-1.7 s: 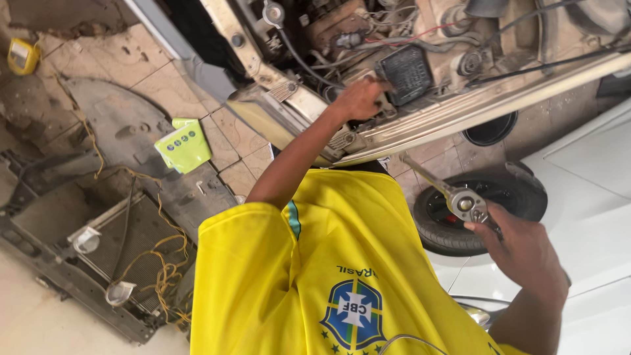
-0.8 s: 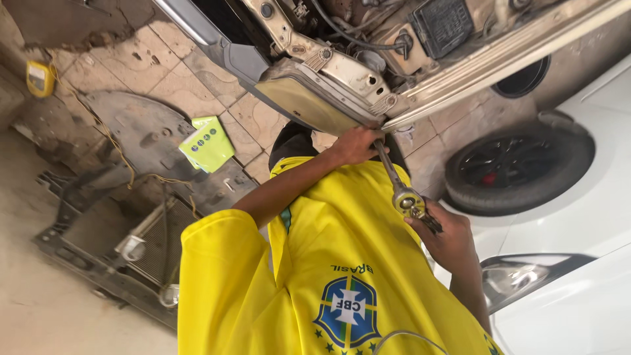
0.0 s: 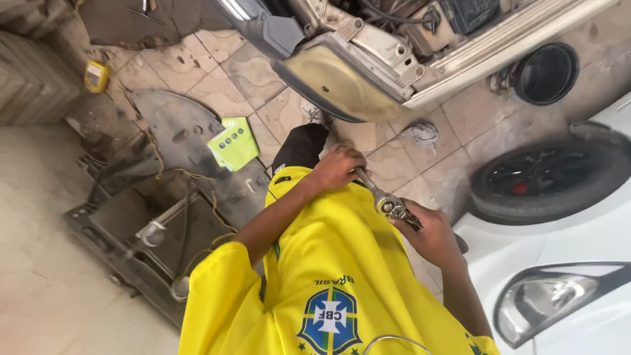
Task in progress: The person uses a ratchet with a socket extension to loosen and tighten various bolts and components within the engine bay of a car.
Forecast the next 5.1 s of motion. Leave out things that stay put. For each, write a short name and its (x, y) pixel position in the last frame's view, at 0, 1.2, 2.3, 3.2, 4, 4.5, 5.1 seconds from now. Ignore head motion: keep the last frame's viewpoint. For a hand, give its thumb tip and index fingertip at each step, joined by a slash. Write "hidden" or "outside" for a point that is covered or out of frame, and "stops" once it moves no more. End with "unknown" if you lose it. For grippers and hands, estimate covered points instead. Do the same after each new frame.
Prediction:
ratchet with long extension bar: (387, 204) (174, 66) outside outside outside outside outside
left hand: (359, 183)/(362, 175) (172, 45)/(168, 56) outside outside outside outside outside
right hand: (394, 225)/(397, 207) (156, 67)/(173, 53) outside outside outside outside outside

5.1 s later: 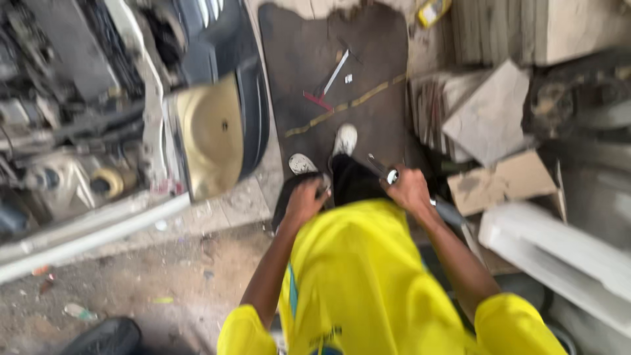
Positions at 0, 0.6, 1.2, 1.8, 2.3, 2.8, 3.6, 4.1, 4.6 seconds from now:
ratchet with long extension bar: (390, 176) (402, 46) (341, 29) (359, 38) (384, 93) (407, 138) (444, 174) (452, 171) (441, 175)
small chrome socket: (324, 184) hidden hidden hidden hidden hidden outside outside outside
small chrome socket: (348, 78) (348, 78) (333, 76) (304, 73) (352, 53) (353, 62) (355, 76) (348, 103) (382, 83)
left hand: (331, 191)/(323, 181) (326, 64)/(321, 65) unknown
right hand: (384, 179)/(392, 170) (400, 55)/(402, 45) (331, 26)/(338, 19) (345, 43)/(364, 40) (384, 126)/(394, 128) (397, 186)/(401, 187) (427, 221)/(429, 220) (440, 217)/(440, 199) (447, 222)/(450, 194)

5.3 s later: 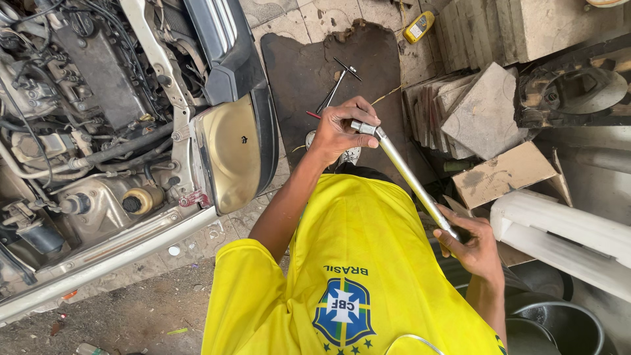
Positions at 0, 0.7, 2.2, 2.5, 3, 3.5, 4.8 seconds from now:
ratchet with long extension bar: (419, 190) (420, 186) (388, 205) (370, 210) (368, 211) (362, 214) (354, 178)
small chrome socket: (363, 127) (376, 121) (324, 144) (317, 151) (312, 147) (303, 153) (263, 109)
left hand: (377, 146)/(377, 124) (376, 130)/(386, 112) (303, 126)/(329, 141) (297, 137)/(317, 151) (286, 135)/(313, 147) (272, 142)/(303, 152) (260, 116)/(264, 92)
right hand: (436, 233)/(436, 205) (435, 224)/(437, 200) (419, 232)/(424, 219) (402, 246)/(400, 229) (400, 246)/(397, 229) (400, 251)/(399, 232) (380, 223)/(366, 174)

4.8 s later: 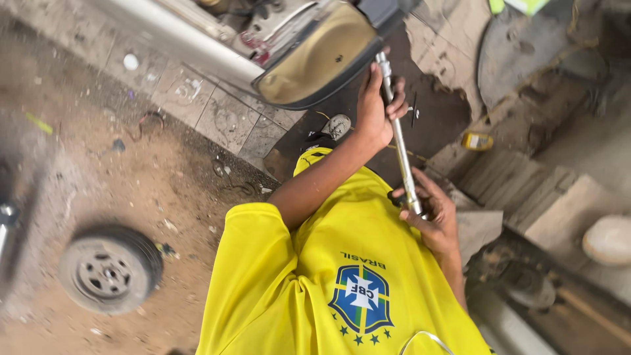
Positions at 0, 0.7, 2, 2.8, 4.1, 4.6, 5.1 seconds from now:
ratchet with long extension bar: (405, 166) (339, 103) outside outside outside outside outside
small chrome socket: (383, 62) (264, 29) outside outside hidden hidden outside
left hand: (372, 67)/(387, 53) (249, 28)/(254, 26) outside outside outside outside (316, 7)/outside
right hand: (400, 214)/(412, 170) (375, 158)/(360, 122) outside outside outside outside outside

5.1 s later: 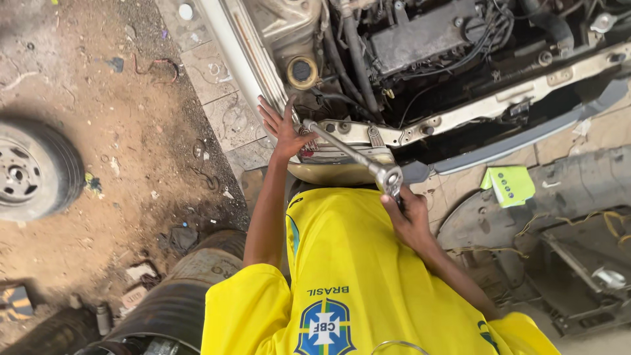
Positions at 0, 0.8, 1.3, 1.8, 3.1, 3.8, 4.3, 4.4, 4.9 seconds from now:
ratchet with long extension bar: (370, 164) (367, 188) (355, 208) (326, 219) (401, 222) (543, 226) outside outside outside
small chrome socket: (309, 125) (305, 125) (306, 137) (299, 138) (363, 144) (475, 161) (519, 157) (535, 160) (557, 129)
left hand: (319, 137)/(294, 99) (309, 132)/(300, 121) (297, 126)/(297, 127) (286, 130)/(290, 130) (363, 147)/(365, 147) (499, 150)/(498, 150) (579, 167)/(567, 164) (583, 176)/(568, 164) outside
right hand: (384, 195)/(385, 195) (383, 230)/(387, 239) (367, 248)/(371, 249) (342, 264)/(343, 256) (409, 259)/(413, 253) (558, 263)/(556, 270) outside outside outside

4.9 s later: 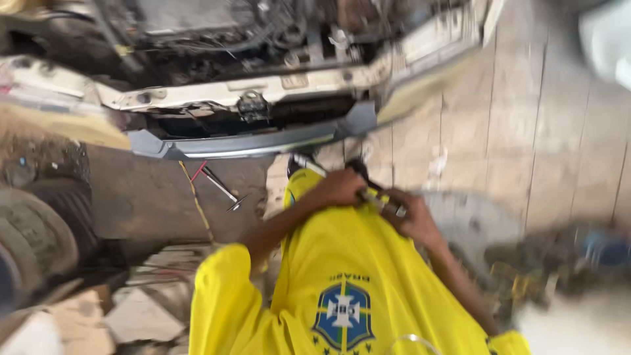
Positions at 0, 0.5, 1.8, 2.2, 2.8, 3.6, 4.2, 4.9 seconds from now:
ratchet with long extension bar: (377, 201) (426, 142) (343, 97) (348, 95) (331, 97) (308, 100) (286, 97) (301, 87)
small chrome socket: (236, 207) (236, 207) (236, 207) (236, 207) (234, 149) (243, 129) (232, 101) (250, 84)
small chrome socket: (300, 160) hidden hidden hidden hidden (262, 154) stops
left hand: (364, 201)/(359, 195) (361, 168)/(356, 167) (251, 184)/(252, 187) (261, 165)/(262, 166) (237, 149)/(231, 154) (240, 133)/(236, 126) (239, 107)/(223, 98) (249, 93)/(239, 84)
right hand: (381, 213)/(379, 198) (458, 139)/(444, 134) (359, 101)/(357, 96) (346, 101)/(351, 99) (339, 111)/(341, 109) (315, 107)/(313, 103) (319, 96)/(311, 89) (333, 92)/(326, 87)

